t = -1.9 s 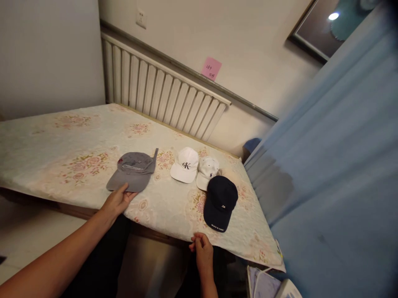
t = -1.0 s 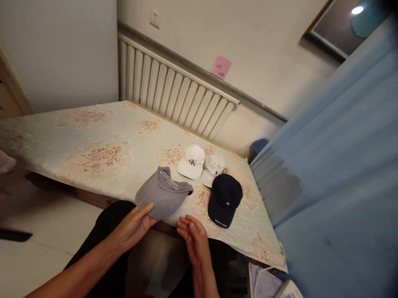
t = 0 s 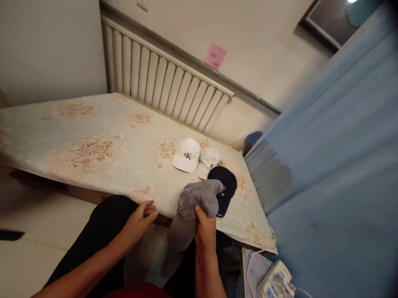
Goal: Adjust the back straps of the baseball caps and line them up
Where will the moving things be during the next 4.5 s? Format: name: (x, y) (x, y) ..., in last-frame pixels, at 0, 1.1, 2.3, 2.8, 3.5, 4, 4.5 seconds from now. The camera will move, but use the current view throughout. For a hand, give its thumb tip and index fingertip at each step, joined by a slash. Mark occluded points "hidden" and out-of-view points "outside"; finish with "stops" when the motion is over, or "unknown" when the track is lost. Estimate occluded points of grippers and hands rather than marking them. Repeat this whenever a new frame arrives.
gray baseball cap: (196, 207) (178, 220) (166, 192) (166, 197) (164, 198) (166, 200) (169, 204)
left hand: (159, 211)/(155, 202) (162, 204)/(169, 209) (165, 199)/(168, 200) (145, 195)/(142, 196) (147, 182)/(143, 183) (152, 189)/(160, 187) (152, 202)/(164, 199)
right hand: (197, 205)/(202, 196) (179, 219)/(179, 207) (171, 208)/(167, 209) unknown

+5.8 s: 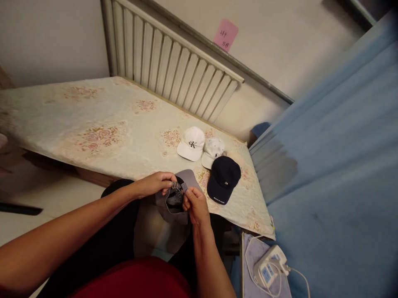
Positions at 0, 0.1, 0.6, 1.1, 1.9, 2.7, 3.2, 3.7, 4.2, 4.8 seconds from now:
left hand: (175, 184)/(176, 187) (175, 188)/(177, 188) (176, 190)/(176, 187) (177, 190)/(175, 186) (177, 198)/(179, 191) (177, 191)/(179, 187) (179, 193)/(181, 190) (179, 193)/(181, 189) (179, 196)/(179, 192) (179, 200)/(176, 200)

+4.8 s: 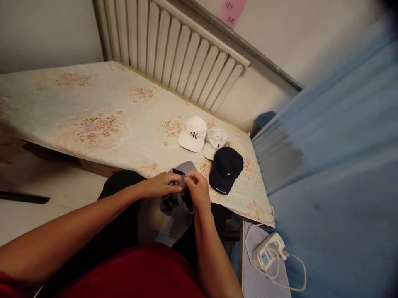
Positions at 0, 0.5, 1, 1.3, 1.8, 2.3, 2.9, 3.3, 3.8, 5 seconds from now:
left hand: (181, 191)/(177, 191) (176, 180)/(176, 180) (177, 178)/(177, 180) (178, 182)/(178, 183) (180, 180)/(177, 180) (176, 182)/(173, 182) (181, 182)/(178, 180) (182, 185)/(179, 182) (183, 184)/(181, 183) (167, 187)/(168, 185)
right hand: (185, 177)/(186, 178) (180, 190)/(181, 192) (185, 191)/(184, 192) (186, 192)/(185, 193) (187, 192)/(187, 193) (188, 193)/(187, 194) (190, 194)/(191, 194) (188, 195)/(188, 194) (183, 189)/(183, 191) (176, 186)/(175, 185)

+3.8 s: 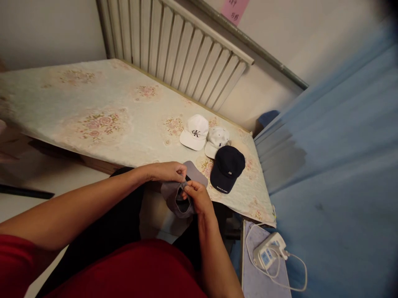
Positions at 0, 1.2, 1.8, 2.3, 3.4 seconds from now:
left hand: (184, 182)/(183, 181) (169, 184)/(170, 182) (169, 183)/(170, 180) (173, 181)/(179, 179) (175, 188)/(178, 188)
right hand: (184, 187)/(184, 188) (177, 183)/(176, 183) stops

